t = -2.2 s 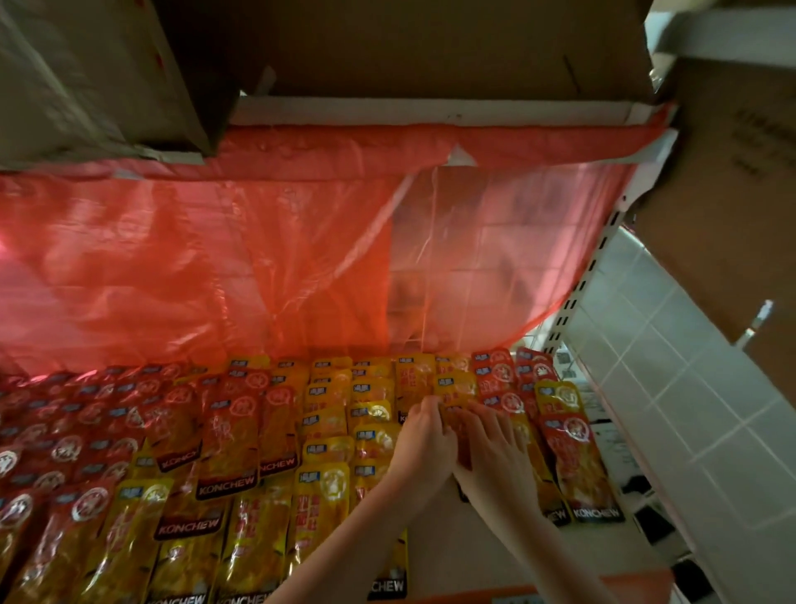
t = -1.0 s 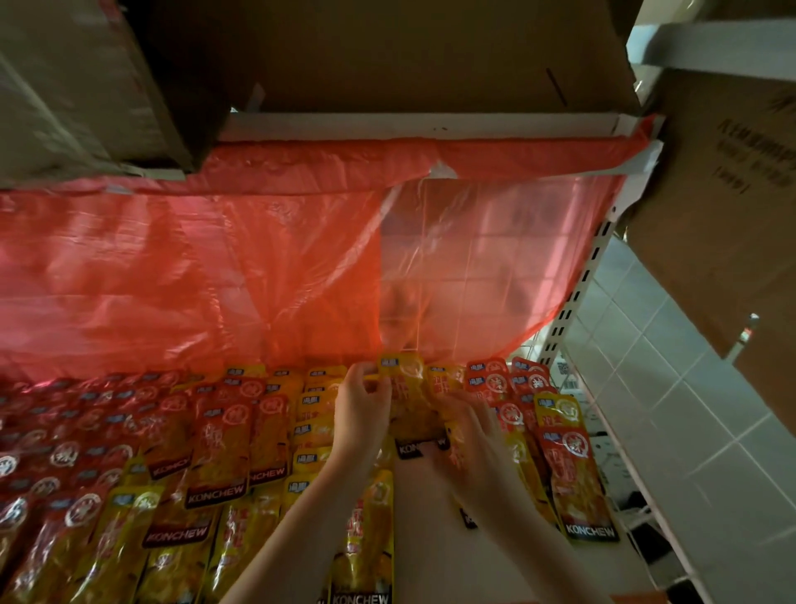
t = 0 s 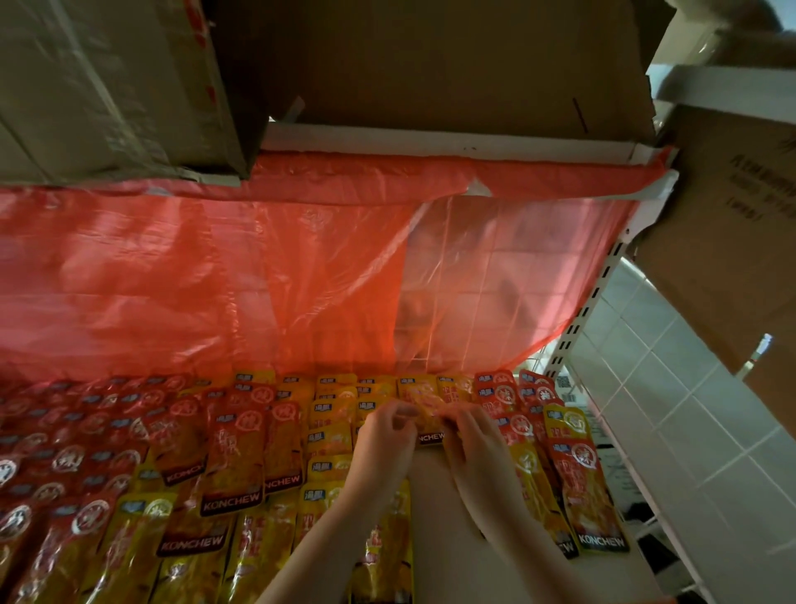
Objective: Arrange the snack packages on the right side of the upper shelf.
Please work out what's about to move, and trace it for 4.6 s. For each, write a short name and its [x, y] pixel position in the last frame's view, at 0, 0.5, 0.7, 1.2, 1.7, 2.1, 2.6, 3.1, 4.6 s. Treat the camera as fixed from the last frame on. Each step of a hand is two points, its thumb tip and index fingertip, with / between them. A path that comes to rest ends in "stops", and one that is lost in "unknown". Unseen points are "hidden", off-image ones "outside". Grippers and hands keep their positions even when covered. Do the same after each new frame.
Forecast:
yellow snack packet: [425, 412] [411, 426] [411, 427] [410, 426] [437, 408] stops
yellow snack packet: [478, 464] [478, 464] [478, 464] [475, 468] [473, 471] [488, 459] [498, 449] [481, 450] [429, 437]
left hand: [407, 419]/[425, 411] [375, 414]/[398, 413] [374, 421]/[391, 415] [375, 427]/[392, 426] [447, 463]/[457, 451] [464, 486]/[457, 461] [490, 461]/[491, 466] [440, 438]/[436, 432] [420, 450]/[427, 420]
right hand: [441, 424]/[437, 416] [422, 483]/[416, 446] [412, 494]/[417, 458] [414, 446]/[418, 405] [486, 470]/[482, 464] [482, 498]/[488, 481] [496, 490]/[495, 480] [485, 486]/[488, 456] [424, 460]/[433, 417]

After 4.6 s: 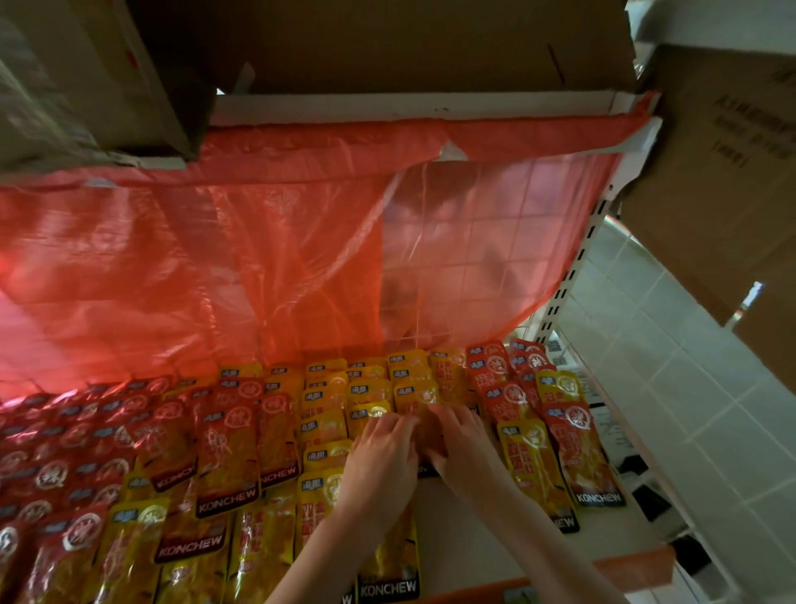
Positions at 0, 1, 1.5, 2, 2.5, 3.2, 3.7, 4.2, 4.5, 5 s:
yellow snack packet: [422, 417] [418, 399] stops
yellow snack packet: [537, 473] [534, 459] [522, 463] [478, 457] [437, 444] [426, 455] [429, 454] [421, 423] stops
yellow snack packet: [453, 376] [453, 376] [453, 376] [453, 376] [453, 376] [453, 376] [453, 376] [453, 376] [452, 362] [459, 360]
left hand: [415, 429]/[420, 398] [514, 486]/[505, 478] [517, 465]/[499, 452] [455, 432]/[456, 442] [403, 438]/[414, 426] [400, 449]/[411, 438] [421, 437]/[433, 424] [463, 404]/[474, 389] [470, 404]/[477, 385] [467, 379]/[469, 391]
right hand: [421, 438]/[427, 394] [515, 491]/[530, 462] [524, 493]/[519, 479] [469, 524]/[475, 457] [443, 496]/[438, 461] [429, 499]/[427, 468] [448, 467]/[438, 451] [484, 404]/[484, 380] [486, 408]/[486, 380] [492, 403]/[494, 378]

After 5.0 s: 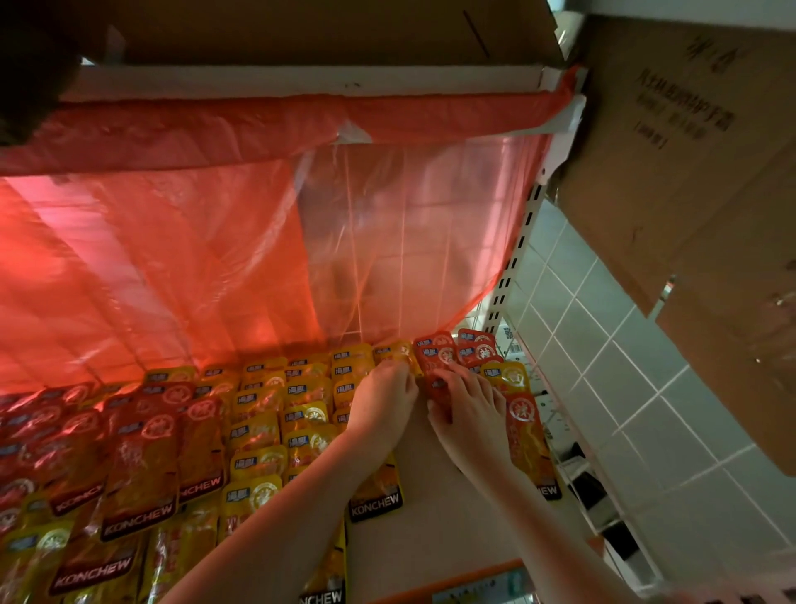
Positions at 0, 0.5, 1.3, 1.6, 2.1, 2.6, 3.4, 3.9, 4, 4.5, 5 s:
yellow snack packet: [396, 356] [427, 365] [379, 495] [370, 506] [365, 507] [364, 512] [374, 522] stops
red snack packet: [531, 443] [531, 443] [531, 443] [531, 443] [531, 443] [531, 443] [522, 427] [501, 425] [502, 423] [498, 426] [458, 486]
red snack packet: [453, 427] [453, 427] [453, 427] [453, 427] [453, 427] [453, 427] [453, 427] [455, 410] [455, 411] [447, 443] [442, 417]
left hand: [408, 375]/[409, 388] [419, 380]/[415, 387] [326, 495]/[332, 463] [331, 523]/[332, 474] [331, 564]/[330, 474] [324, 519]/[326, 471] [440, 446]/[446, 409] [458, 411]/[426, 381] [459, 409]/[425, 383] [433, 401]/[433, 408] [432, 415]/[428, 423]
right hand: [433, 399]/[438, 371] [464, 353]/[423, 367] [383, 466]/[387, 434] [378, 490]/[378, 458] [364, 501]/[372, 460] [367, 489]/[374, 458] [482, 436]/[498, 415] [471, 439]/[485, 421] [473, 440]/[484, 421] [482, 426]/[491, 404] [446, 447]/[449, 425]

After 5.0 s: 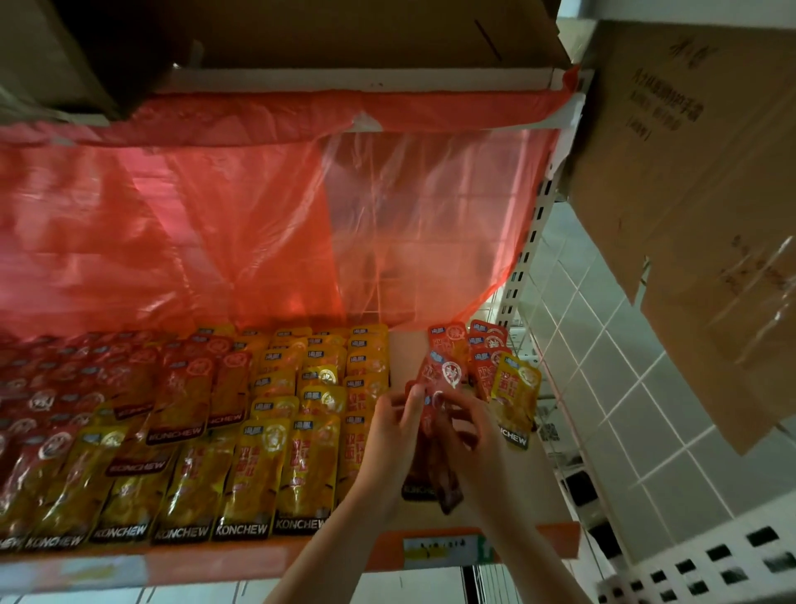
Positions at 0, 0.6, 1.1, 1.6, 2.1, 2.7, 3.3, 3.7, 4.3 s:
red snack packet: [442, 451] [334, 438] [214, 392] [222, 387] [242, 390] stops
red snack packet: [435, 389] [322, 372] [192, 386] [206, 385] stops
yellow snack packet: [514, 399] [514, 399] [514, 399] [514, 399] [514, 399] [513, 377] [448, 377] [370, 437] [351, 470]
left hand: [422, 381]/[422, 392] [318, 387]/[301, 383] [172, 379]/[160, 369] [129, 407]/[134, 379] [244, 404]/[253, 380] [371, 431]/[380, 410] [352, 501]/[376, 431] [353, 433]/[363, 386] [341, 435]/[354, 407]
right hand: [433, 413]/[440, 394] [323, 412]/[342, 379] [197, 378]/[226, 355] [218, 376]/[250, 332] [343, 371]/[334, 362] [471, 425]/[497, 394] [471, 412]/[465, 380] [366, 471]/[365, 459] [347, 496]/[376, 428]

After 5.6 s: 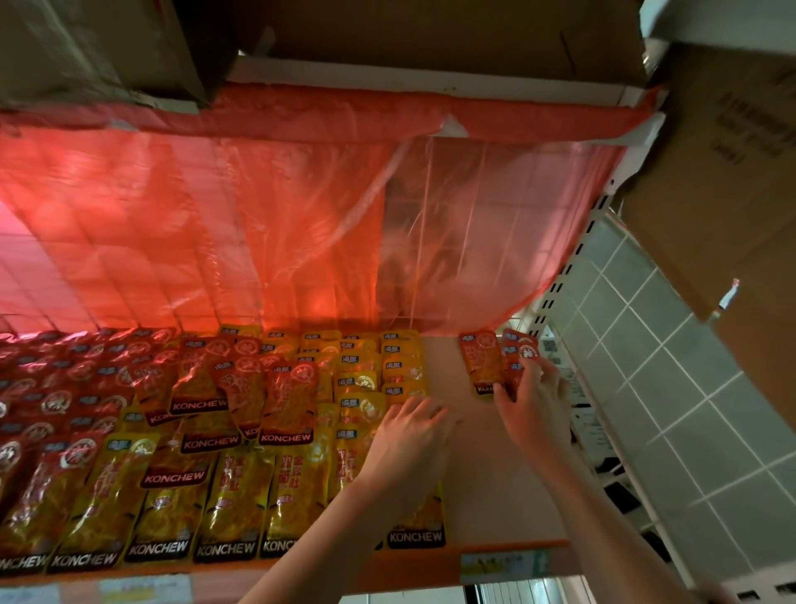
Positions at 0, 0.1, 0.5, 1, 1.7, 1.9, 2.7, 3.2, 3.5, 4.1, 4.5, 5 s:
red snack packet: [289, 401] [289, 401] [289, 401] [289, 401] [289, 401] [289, 401] [281, 395] [330, 384] [393, 377] [446, 360] [444, 367] [439, 368]
red snack packet: [483, 362] [483, 362] [482, 354] [446, 353] [440, 361] [430, 344] stops
left hand: [449, 418]/[463, 398] [460, 409]/[472, 389] [439, 400]/[450, 383] [437, 389]/[449, 373] [301, 410]/[309, 381] [252, 410]/[253, 385] [268, 417]/[275, 384] [330, 385]/[324, 376] [393, 369]/[399, 369] [408, 385]/[429, 383] [380, 400]/[401, 399] [362, 412]/[382, 410]
right hand: [498, 389]/[526, 364] [489, 382]/[502, 358] [469, 378]/[478, 357] [439, 380]/[439, 353] [433, 394]/[439, 361] [429, 375]/[430, 350] [298, 420]/[299, 372] [361, 386]/[354, 363] [389, 417]/[404, 374] [458, 378]/[453, 356] [447, 396]/[442, 366] [442, 390]/[440, 376]

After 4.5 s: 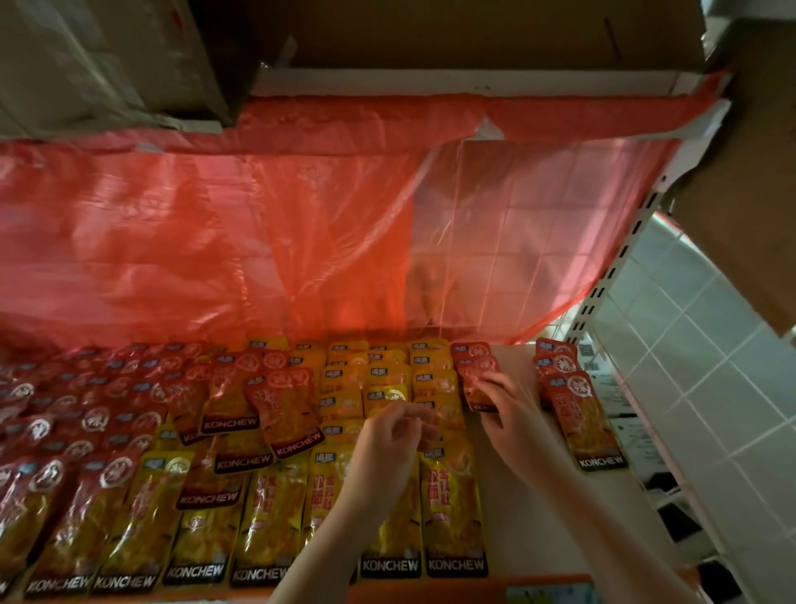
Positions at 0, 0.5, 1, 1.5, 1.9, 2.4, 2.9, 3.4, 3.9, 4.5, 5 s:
red snack packet: [480, 382] [475, 387] [472, 396] [456, 390] stops
red snack packet: [289, 412] [289, 412] [289, 412] [289, 412] [283, 413] [277, 409] [397, 404] [489, 402] [483, 416] [479, 411] [479, 411]
left hand: [413, 418]/[436, 418] [394, 431]/[416, 429] [377, 440]/[400, 438] [327, 435]/[344, 425] [272, 438]/[255, 425] [277, 425]/[289, 420] [394, 430]/[402, 421] [377, 425]/[397, 423] [374, 430]/[391, 428] [365, 442]/[381, 438] [358, 445]/[374, 442]
right hand: [482, 410]/[475, 377] [477, 405]/[473, 389] [473, 412]/[481, 373] [481, 388]/[477, 366] [340, 441]/[325, 412] [288, 472]/[292, 415] [421, 418]/[406, 394] [499, 439]/[488, 388] [479, 426]/[480, 410] [464, 400]/[479, 370] [465, 392]/[480, 368]

